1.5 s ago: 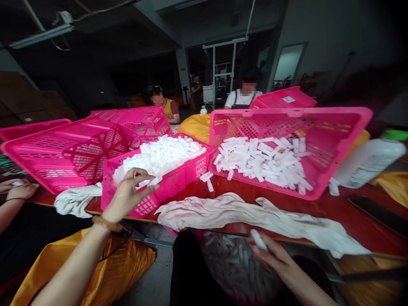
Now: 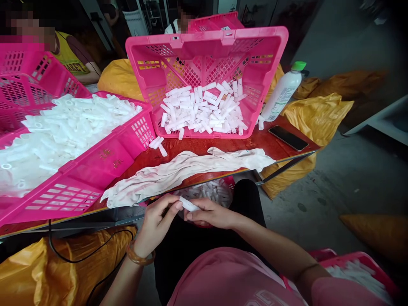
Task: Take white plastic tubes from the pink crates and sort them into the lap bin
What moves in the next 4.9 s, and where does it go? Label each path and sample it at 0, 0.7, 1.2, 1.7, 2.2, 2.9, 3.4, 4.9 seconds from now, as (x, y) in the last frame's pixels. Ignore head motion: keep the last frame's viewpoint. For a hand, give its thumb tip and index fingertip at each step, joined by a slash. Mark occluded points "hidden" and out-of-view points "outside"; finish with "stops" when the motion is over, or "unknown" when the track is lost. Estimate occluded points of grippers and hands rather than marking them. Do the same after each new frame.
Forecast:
white plastic tube sleeve: (185, 202) (193, 202) (197, 212) (189, 215) (188, 216) (196, 220) hidden hidden
white plastic tube: (193, 207) (199, 204) (204, 214) (195, 218) (193, 219) (200, 219) hidden hidden
white plastic tube: (163, 150) (163, 150) (163, 150) (163, 150) (163, 150) (163, 150) (163, 150) (188, 204)
left hand: (180, 204)/(181, 203) (188, 204)/(187, 219) (201, 223)/(199, 224) (191, 219)/(194, 223) (190, 220)/(192, 227) (200, 232)/(205, 228) (170, 214)/(176, 210) (164, 212)/(166, 202)
right hand: (187, 217)/(187, 220) (197, 206)/(197, 206) (197, 221)/(201, 221) (195, 221)/(193, 221) (194, 219)/(194, 217) (201, 224)/(200, 223) (201, 206)/(197, 199) (185, 214)/(182, 215)

